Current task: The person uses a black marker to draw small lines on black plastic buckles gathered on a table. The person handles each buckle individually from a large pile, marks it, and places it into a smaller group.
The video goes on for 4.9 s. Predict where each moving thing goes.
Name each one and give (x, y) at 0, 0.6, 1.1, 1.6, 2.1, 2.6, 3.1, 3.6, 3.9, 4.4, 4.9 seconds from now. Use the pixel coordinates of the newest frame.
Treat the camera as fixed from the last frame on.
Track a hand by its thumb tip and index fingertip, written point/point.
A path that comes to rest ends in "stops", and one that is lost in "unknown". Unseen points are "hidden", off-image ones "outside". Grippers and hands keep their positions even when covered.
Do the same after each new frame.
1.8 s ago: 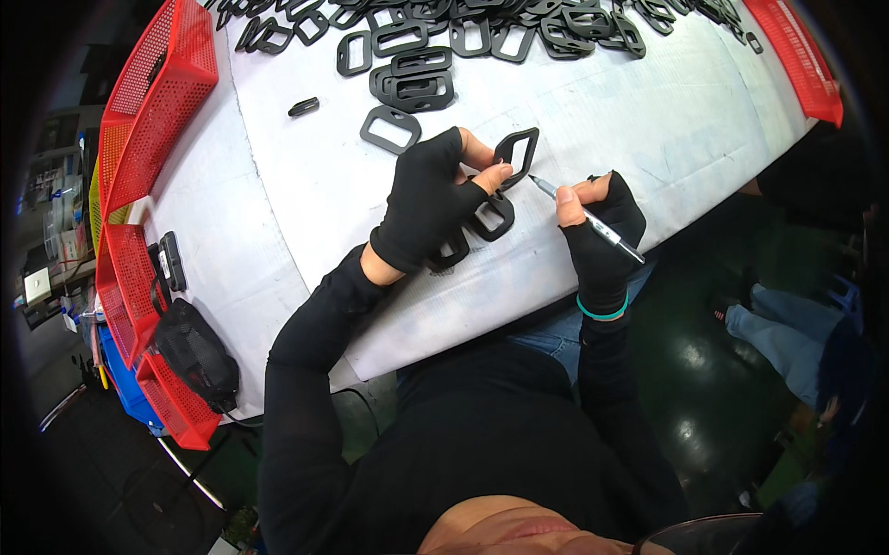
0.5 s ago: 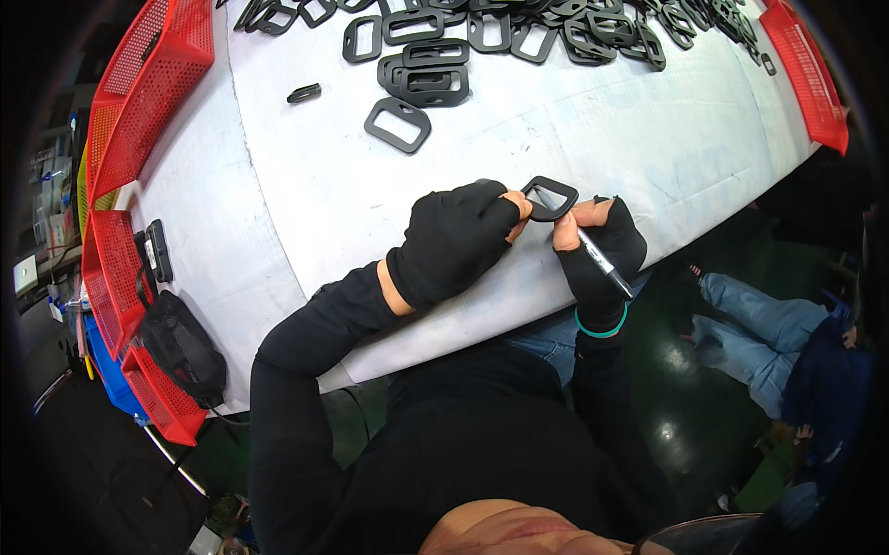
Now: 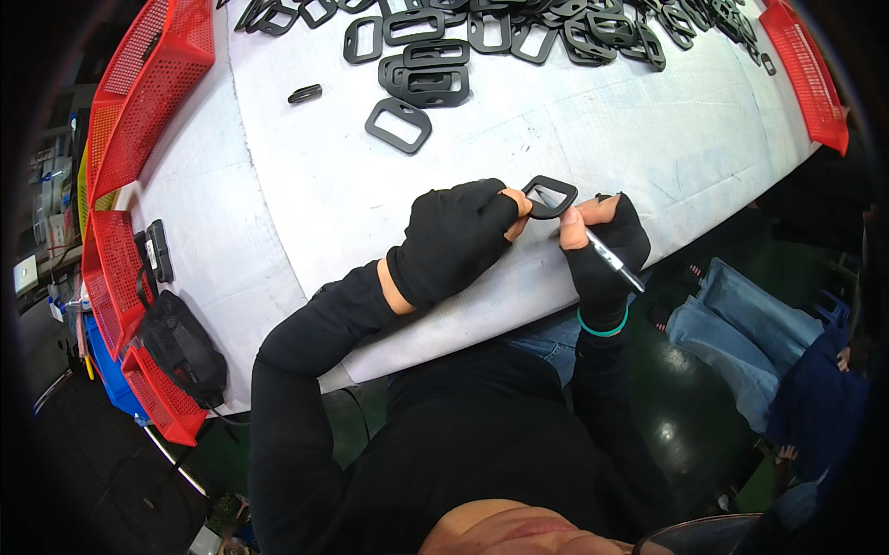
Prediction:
marker pen with silver barrel: (592, 241) (620, 218) (616, 215) (601, 214) (594, 210) (538, 206) (556, 182) (606, 159) (590, 165) (591, 157) (591, 173)
black plastic buckle: (549, 197) (446, 226) hidden hidden hidden hidden hidden hidden hidden hidden hidden
black plastic buckle: (501, 223) (501, 223) (501, 223) (515, 248) (519, 227) (500, 217) (507, 184) (312, 175) hidden hidden hidden
small stack of black buckles: (454, 258) (454, 258) (456, 252) (462, 248) (456, 241) (428, 256) (426, 226) (257, 110) hidden hidden hidden
left hand: (516, 217)/(518, 205) (422, 217)/(430, 205) (468, 268)/(465, 182) (497, 246)/(482, 206) (497, 226)/(488, 189) (459, 257)/(444, 212) (442, 152)/(477, 157) (264, 58)/(288, 60) (82, 78)/(98, 74) (346, 37)/(342, 28) (443, 92)/(437, 44)
right hand: (565, 211)/(578, 220) (607, 188)/(611, 195) (591, 196)/(595, 198) (583, 189)/(586, 188) (575, 187)/(579, 187) (490, 236)/(509, 207) (506, 200)/(520, 176) (555, 141)/(575, 131) (549, 149)/(567, 142) (547, 139)/(560, 134) (548, 153)/(563, 148)

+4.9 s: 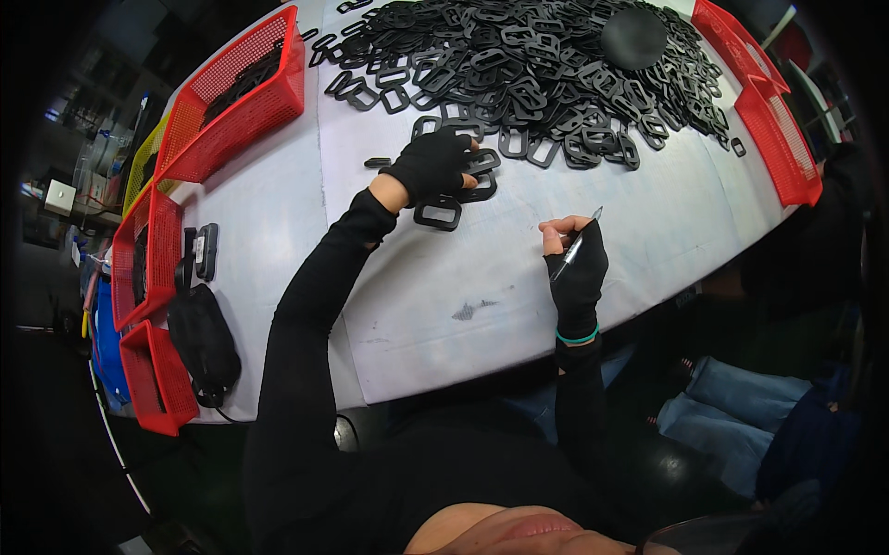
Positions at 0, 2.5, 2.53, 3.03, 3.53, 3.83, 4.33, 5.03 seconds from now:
marker pen with silver barrel: (576, 244) (551, 324) (551, 324) (562, 321) stops
black plastic buckle: hidden (519, 287) (519, 287) (508, 277) (488, 279) (497, 275) (507, 268) (509, 271)
left hand: (476, 182)/(476, 146) (491, 309)/(503, 293) (491, 309)/(504, 293) (500, 305)/(480, 293) (472, 270)/(497, 256) (487, 277)/(499, 257) (500, 279)/(492, 280) (501, 285)/(493, 278)
right hand: (546, 229)/(557, 226) (529, 304)/(543, 307) (529, 304)/(543, 306) (542, 304)/(556, 309) (548, 303)/(563, 308) (551, 301)/(565, 306) (542, 297)/(553, 304) (542, 298)/(553, 305)

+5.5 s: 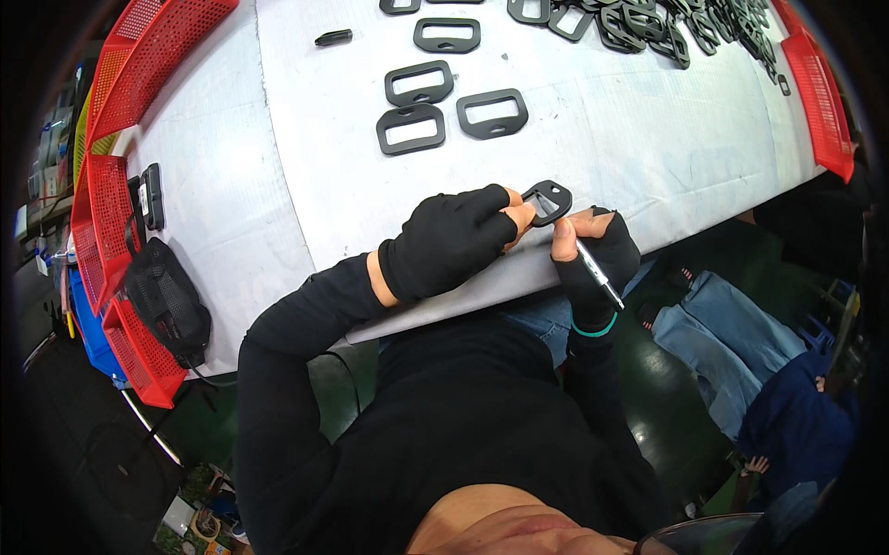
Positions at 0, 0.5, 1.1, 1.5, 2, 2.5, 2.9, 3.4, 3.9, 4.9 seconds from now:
marker pen with silver barrel: (582, 255) (583, 253) (604, 251) (604, 254) (596, 257) (601, 269) (605, 266) (604, 256) (582, 247) (574, 256)
black plastic buckle: (546, 204) (546, 201) (508, 191) (513, 171) (527, 189) (532, 203) (415, 227) stops
black plastic buckle: (411, 129) (411, 129) (411, 129) (411, 129) (411, 129) (411, 129) (411, 129) (428, 109) (518, 178) (528, 196)
left hand: (500, 232)/(528, 211) (511, 225)/(525, 208) (500, 193)/(501, 167) (499, 184)/(493, 170) (504, 206)/(507, 190) (501, 219)/(513, 204) (409, 147)/(405, 126) (422, 122)/(429, 101) (504, 183)/(498, 171) (504, 214)/(506, 198)
right hand: (556, 221)/(574, 230) (557, 220)/(575, 232) (587, 227)/(603, 238) (590, 229)/(605, 239) (576, 233)/(594, 243) (583, 250)/(599, 255) (587, 249)/(601, 253) (586, 240)/(601, 245) (558, 220)/(570, 226) (547, 233)/(567, 239)

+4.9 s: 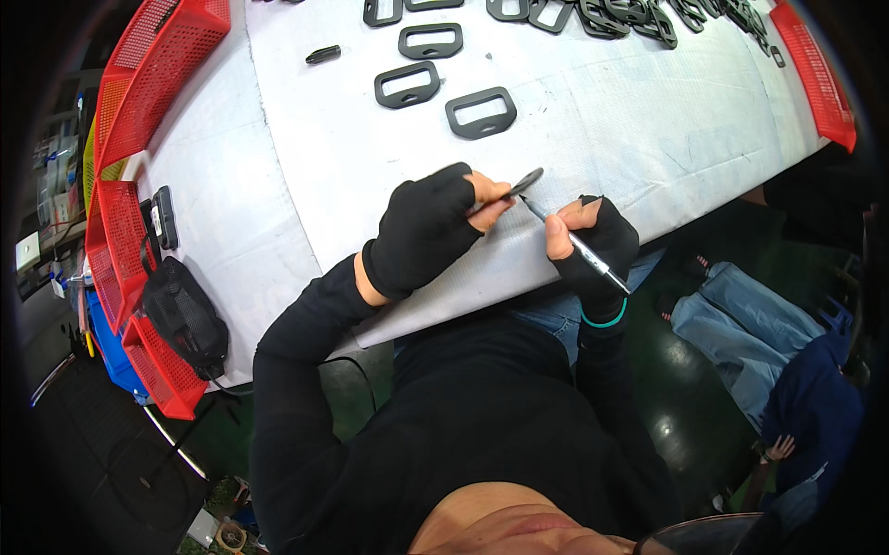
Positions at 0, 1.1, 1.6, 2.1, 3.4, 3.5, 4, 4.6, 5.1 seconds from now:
marker pen with silver barrel: (574, 243) (578, 248) (595, 241) (591, 236) (572, 242) (572, 242) (582, 243) (593, 241) (609, 192)
black plastic buckle: (520, 186) (517, 187) (484, 184) (506, 162) (528, 195) (530, 195) (508, 176) (468, 193) (468, 193)
black plastic buckle: (481, 112) (481, 112) (481, 112) (481, 112) (481, 112) (481, 112) (481, 112) (486, 113) (531, 120)
left hand: (499, 206)/(499, 190) (499, 218)/(497, 201) (470, 178)/(469, 158) (491, 174)/(486, 167) (493, 226)/(508, 208) (491, 226)/(509, 209) (489, 206)/(485, 195) (475, 103)/(479, 83) (523, 127)/(507, 133)
right hand: (544, 221)/(564, 226) (548, 226)/(567, 230) (572, 219)/(592, 225) (565, 217)/(585, 221) (545, 217)/(563, 221) (545, 217)/(564, 221) (556, 221)/(576, 227) (568, 218)/(586, 226) (585, 160)/(595, 174)

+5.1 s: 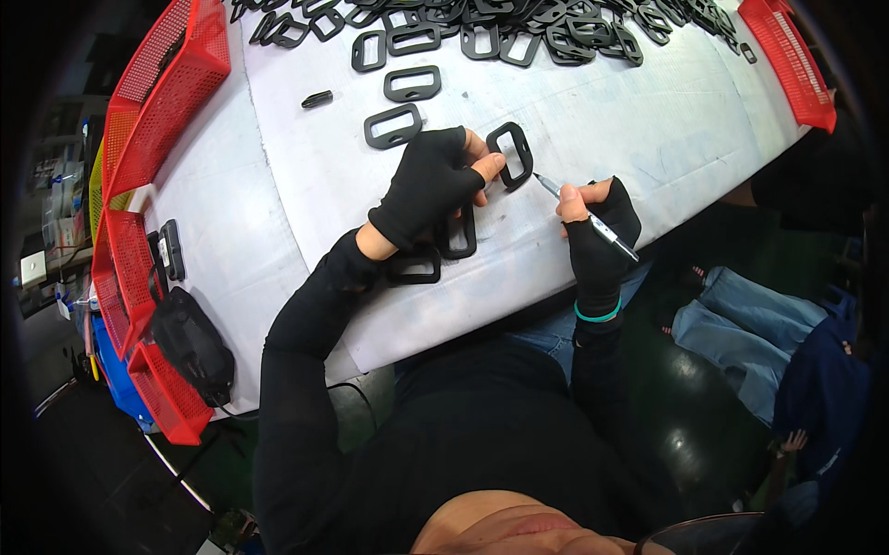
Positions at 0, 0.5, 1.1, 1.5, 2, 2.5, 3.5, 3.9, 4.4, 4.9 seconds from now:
marker pen with silver barrel: (586, 216) (580, 215) (578, 214) (577, 233) (573, 228) (599, 227) (570, 230) (568, 226) (570, 238) (565, 237)
black plastic buckle: (510, 155) (517, 160) (517, 160) (536, 185) (537, 186) (491, 173) (510, 170) (508, 169) (522, 194) (527, 203)
left hand: (502, 163)/(489, 169) (511, 179)/(496, 177) (511, 179)/(498, 176) (508, 212)/(510, 196) (505, 215)/(513, 200) (473, 193)/(443, 184) (502, 184)/(486, 185) (502, 185)/(485, 186) (497, 214)/(495, 204) (495, 227)/(499, 211)
right hand: (562, 188)/(573, 200) (555, 190)/(567, 202) (554, 190)/(565, 200) (552, 202)/(564, 209) (548, 202)/(561, 205) (581, 200)/(590, 211) (546, 205)/(557, 211) (544, 203)/(554, 209) (541, 211)/(556, 217) (540, 212)/(553, 216)

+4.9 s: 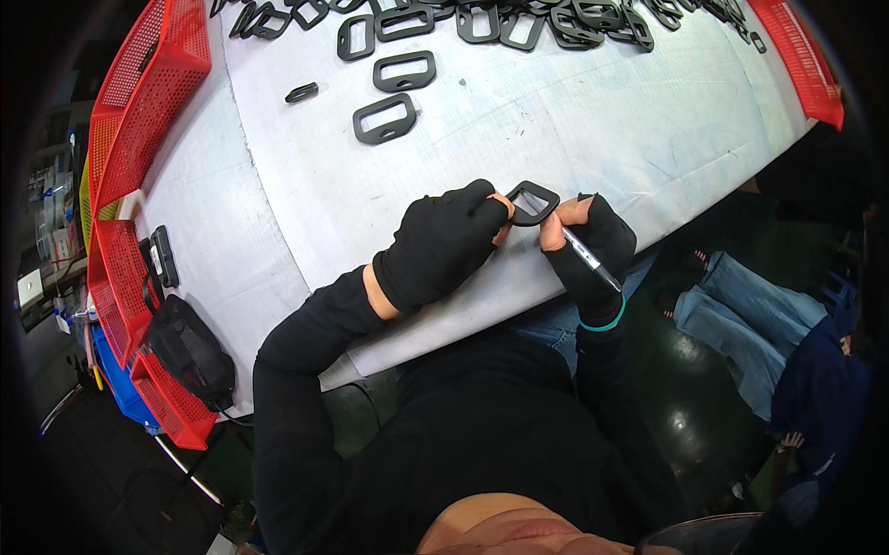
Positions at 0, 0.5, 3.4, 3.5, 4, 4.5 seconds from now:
marker pen with silver barrel: (571, 243) (593, 245) (575, 226) (575, 226) (589, 226) (582, 220)
black plastic buckle: (531, 204) (513, 176) (402, 198) (402, 198) hidden hidden
black plastic buckle: (385, 118) (385, 118) (533, 181) (535, 182) (519, 164) (475, 161)
left hand: (496, 230)/(502, 214) (500, 199)/(490, 191) (496, 211)/(511, 196) (498, 210)/(513, 198) (500, 189)/(489, 179) (454, 156)/(430, 166)
right hand: (545, 215)/(559, 220) (566, 221)/(581, 227) (546, 203)/(562, 204) (548, 202)/(563, 203) (558, 203)/(574, 205) (559, 205)/(568, 207)

